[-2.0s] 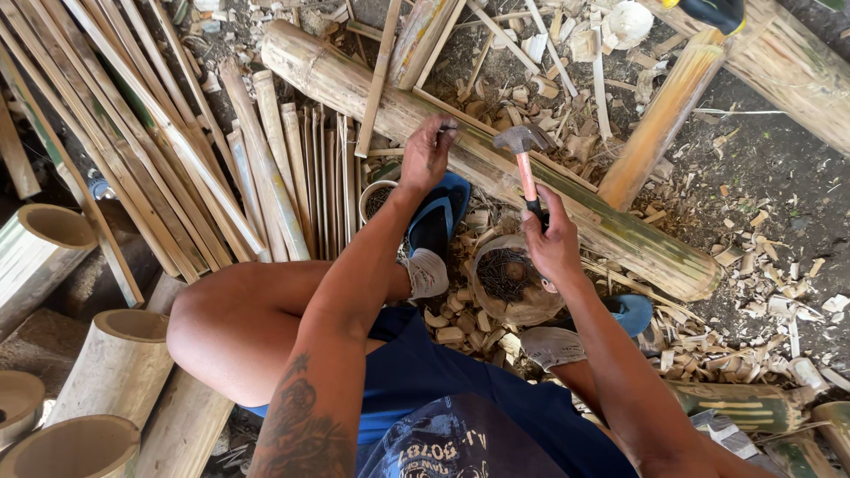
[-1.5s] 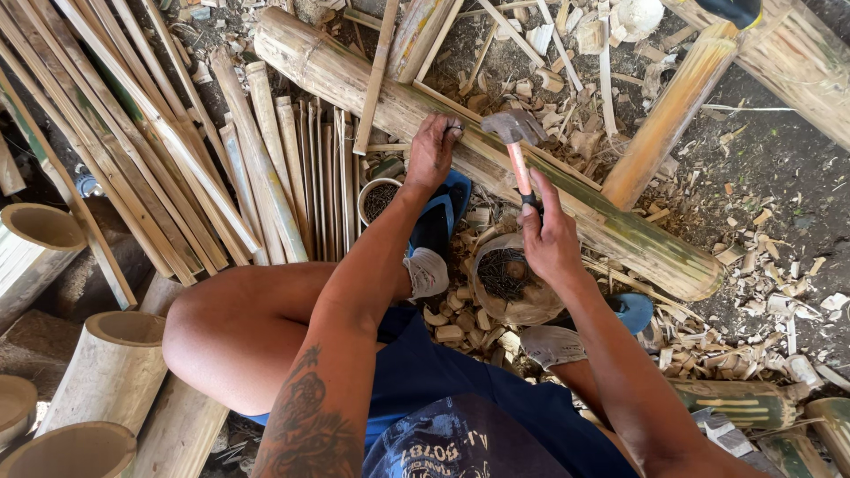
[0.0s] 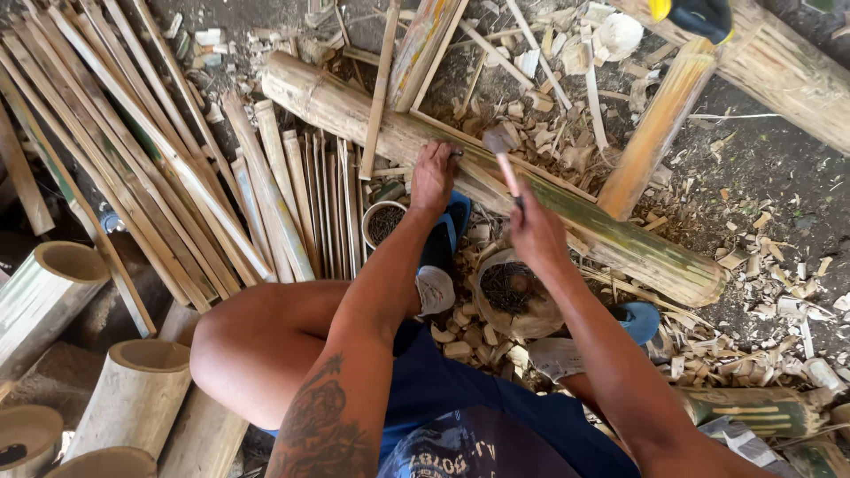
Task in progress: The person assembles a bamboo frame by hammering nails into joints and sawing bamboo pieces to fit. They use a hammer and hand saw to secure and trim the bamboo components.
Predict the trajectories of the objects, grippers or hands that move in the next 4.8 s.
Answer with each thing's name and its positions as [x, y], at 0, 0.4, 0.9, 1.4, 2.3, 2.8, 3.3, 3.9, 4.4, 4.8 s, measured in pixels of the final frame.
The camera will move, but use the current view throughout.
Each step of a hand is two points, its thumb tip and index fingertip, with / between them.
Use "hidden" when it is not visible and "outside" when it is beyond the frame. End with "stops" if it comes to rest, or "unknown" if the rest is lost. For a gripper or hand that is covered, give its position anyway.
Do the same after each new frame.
claw hammer: [510, 175] [532, 179] [575, 194] [610, 222] [634, 250] [623, 244] [633, 271] [601, 252] [556, 135] [545, 127]
short bamboo strip: [478, 171] [494, 174] [494, 174] [494, 174] [517, 179] [541, 183] [563, 179] [594, 183] [594, 183] [573, 94]
left hand: [453, 158]/[453, 150] [471, 180]/[459, 180] [502, 287]/[515, 280] [496, 286]/[493, 285] [574, 204]/[575, 197] [569, 208]/[578, 198] [569, 211]/[575, 203] [496, 305]/[497, 300] [504, 302]/[518, 291] [496, 165]/[503, 160]
right hand: [513, 217]/[521, 181] [537, 210]/[543, 208] [565, 224]/[579, 223] [591, 257]/[602, 252] [630, 280]/[633, 264] [620, 280]/[624, 277] [630, 291]/[642, 266] [596, 282]/[605, 285] [559, 174]/[565, 167] [564, 155]/[566, 140]

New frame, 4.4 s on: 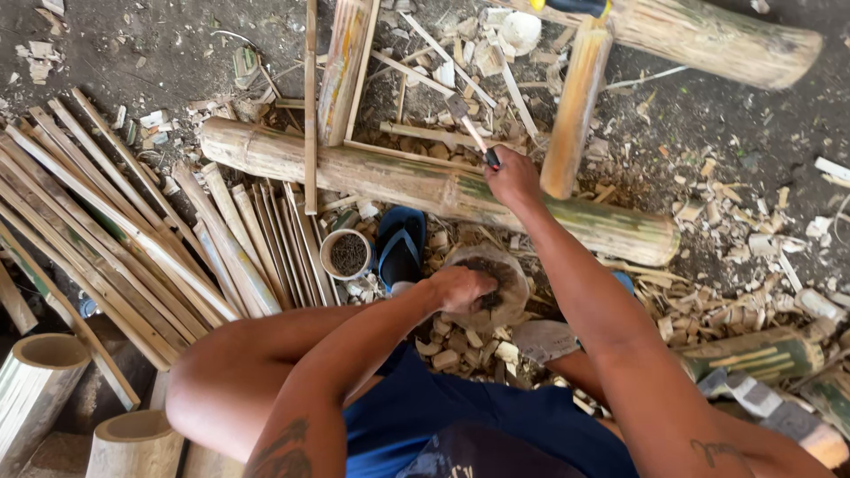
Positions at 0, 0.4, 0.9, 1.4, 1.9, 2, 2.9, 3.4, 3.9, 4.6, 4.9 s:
claw hammer: [475, 134] [472, 129] [482, 164] [507, 177] [501, 210] [495, 218] [505, 204] [479, 208] [560, 199] [599, 167] [594, 164]
hand saw with yellow handle: [574, 5] [574, 5] [574, 5] [574, 5] [574, 5] [574, 5] [574, 5] [574, 5] [574, 5] outside outside
short bamboo strip: [445, 137] [440, 95] [419, 157] [419, 171] [409, 170] [408, 171] [408, 170] [396, 173] [501, 202] outside outside
left hand: [470, 301]/[481, 287] [426, 174]/[430, 168] [427, 183]/[427, 177] [450, 183]/[449, 178] [450, 192]/[450, 186] [448, 193]/[451, 185] [434, 197]/[440, 179] [435, 197]/[439, 179] [479, 175]/[503, 169] [517, 14]/outside outside
right hand: [488, 169]/[493, 162] [497, 151]/[494, 137] [489, 195]/[499, 186] [503, 208]/[517, 204] [507, 242]/[512, 220] [497, 240]/[502, 223] [505, 238]/[512, 218] [480, 241]/[485, 231] [541, 221]/[544, 212] [576, 164]/[579, 166] [572, 161]/[574, 160]

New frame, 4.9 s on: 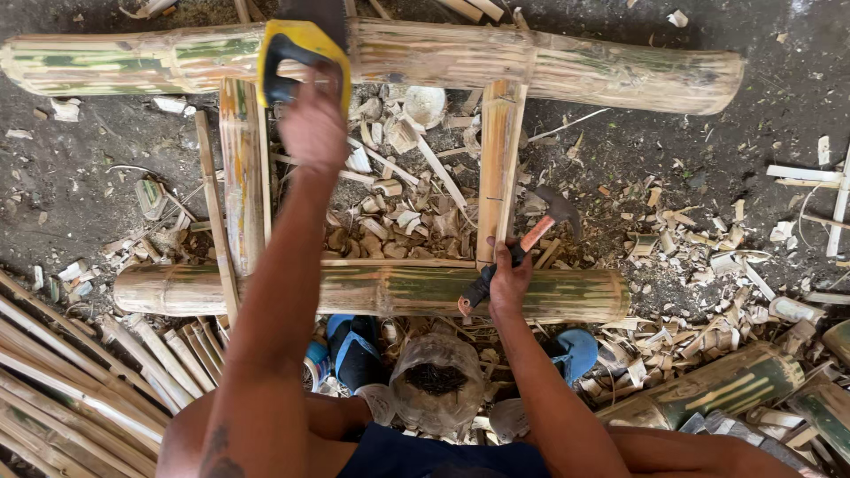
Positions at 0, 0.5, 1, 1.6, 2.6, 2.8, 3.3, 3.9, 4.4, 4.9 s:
claw hammer: [526, 243] [525, 239] [526, 243] [506, 112] [510, 219] [505, 226] [504, 215] [427, 184] [376, 213] [419, 202]
hand saw with yellow handle: [305, 50] [264, 77] stops
short bamboo strip: [513, 166] [470, 170] [477, 170] [479, 171] [479, 166] [477, 169] [476, 169] [472, 180] [472, 174] [474, 169]
left hand: [329, 105]/[328, 86] [472, 194]/[466, 174] [479, 202]/[469, 186] [479, 202]/[468, 191] [477, 262]/[453, 246] [474, 257]/[450, 234] [474, 261]/[453, 250] [518, 193]/[460, 178] [511, 189]/[468, 174] [517, 191]/[487, 181]
right hand: [502, 245]/[506, 239] [503, 247]/[503, 240] [501, 249]/[502, 246] [506, 139]/[520, 139] [519, 223]/[526, 208] [510, 226]/[517, 216] [510, 219]/[519, 209] [435, 185]/[420, 181] [386, 217]/[377, 216] [416, 205]/[412, 208]

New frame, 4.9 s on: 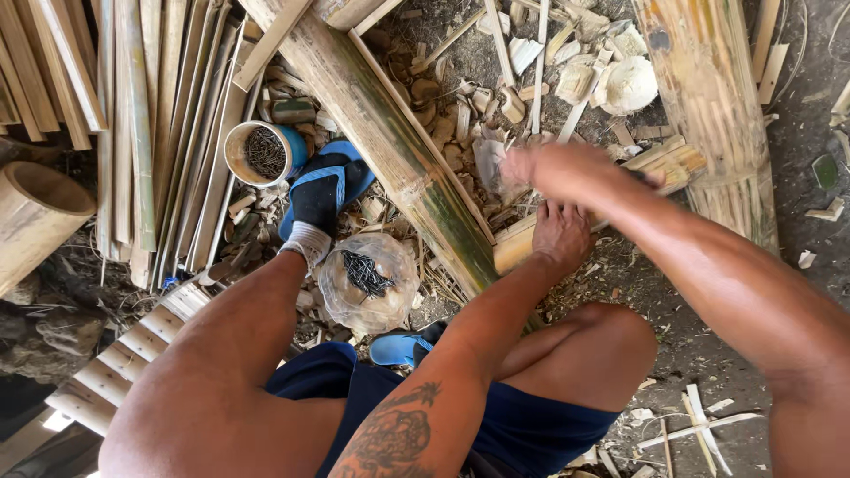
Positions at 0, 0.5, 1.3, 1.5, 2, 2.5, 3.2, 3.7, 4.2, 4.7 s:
claw hammer: [538, 166] [521, 141] [623, 170] [720, 188] [701, 183] [668, 190] [713, 140] [719, 103] [704, 11] [730, 111]
short bamboo strip: [591, 189] [593, 192] [592, 198] [593, 202] [584, 199] [578, 200] [598, 183] [583, 195] [591, 190] [584, 197]
left hand: [589, 239]/[580, 204] [589, 240]/[579, 190] [591, 240]/[589, 185] [629, 234]/[625, 158] [623, 229]/[611, 167] [643, 50]/[624, 52] [626, 233]/[608, 164] [620, 229]/[601, 166] [626, 228]/[608, 165] [627, 223]/[613, 163]
right hand: [535, 166]/[524, 161] [519, 152]/[524, 148] [629, 192]/[633, 175] [707, 205]/[725, 189] [699, 201]/[711, 187] [661, 200]/[679, 197] [715, 166]/[723, 139] [718, 91]/[690, 60] [729, 43]/[699, 4] [691, 94]/[710, 116]

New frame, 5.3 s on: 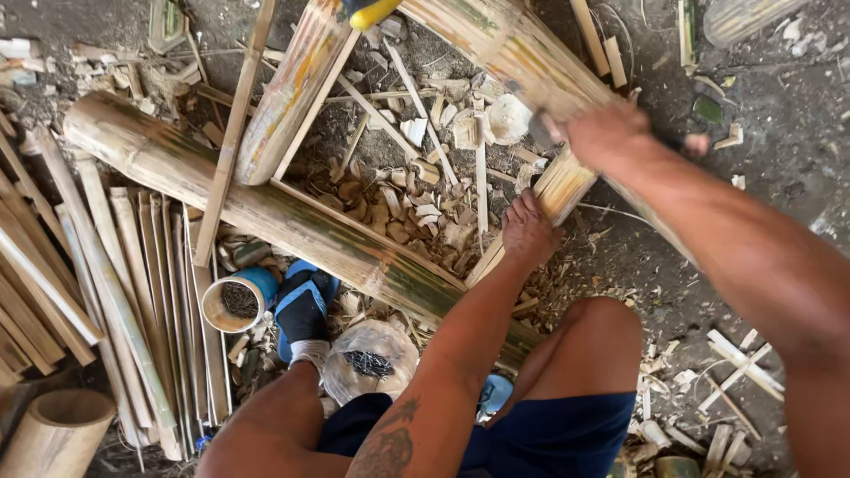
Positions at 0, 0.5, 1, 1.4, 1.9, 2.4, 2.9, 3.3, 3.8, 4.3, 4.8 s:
claw hammer: [598, 135] [539, 138] [468, 129] [471, 145] [543, 183] [479, 155] [407, 188] [402, 176] [422, 192] stops
long bamboo strip: [236, 126] [236, 126] [236, 126] [236, 126] [236, 126] [236, 126] [236, 126] [209, 89] [504, 168] [501, 106] [512, 109]
left hand: [565, 237]/[529, 196] [556, 232]/[520, 188] [521, 286]/[480, 248] [518, 287]/[481, 256] [517, 289]/[479, 259] [515, 285]/[479, 252] [309, 203]/[300, 188] [233, 211]/[212, 198] [405, 143]/[439, 136] [443, 63]/[495, 67] [454, 70]/[503, 78]
right hand: [567, 134]/[570, 125] [527, 155]/[517, 146] [471, 168]/[450, 154] [465, 176]/[453, 161] [511, 202]/[503, 190] [508, 191]/[478, 167] [398, 214]/[405, 210] [401, 196]/[394, 177] [633, 213]/[620, 203] [568, 163]/[587, 166] [581, 157]/[625, 159]

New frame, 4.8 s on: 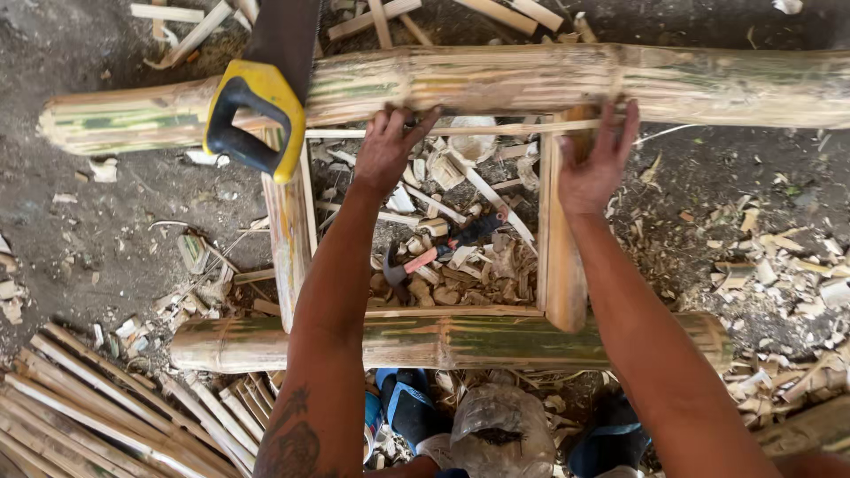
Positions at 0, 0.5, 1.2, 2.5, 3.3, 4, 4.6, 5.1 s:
hand saw with yellow handle: [263, 93] [263, 93] [263, 93] [263, 93] [462, 101] [482, 162] [418, 107] [386, 84]
long bamboo strip: [465, 130] [473, 119] [474, 114] [324, 268] [303, 172] [300, 166] [292, 159] [281, 151]
left hand: [395, 137]/[437, 113] [527, 135]/[526, 110] [540, 132]/[527, 115] [422, 221]/[397, 193] [371, 82]/[344, 95] [364, 84]/[362, 108] [355, 88]/[348, 101] [355, 92]/[344, 98]
right hand: [559, 126]/[606, 96] [562, 145]/[615, 96] [587, 131]/[629, 101] [270, 183]/[250, 129] [491, 187]/[505, 175] [516, 218]/[517, 205] [462, 163]/[462, 154] [434, 144]/[434, 137]

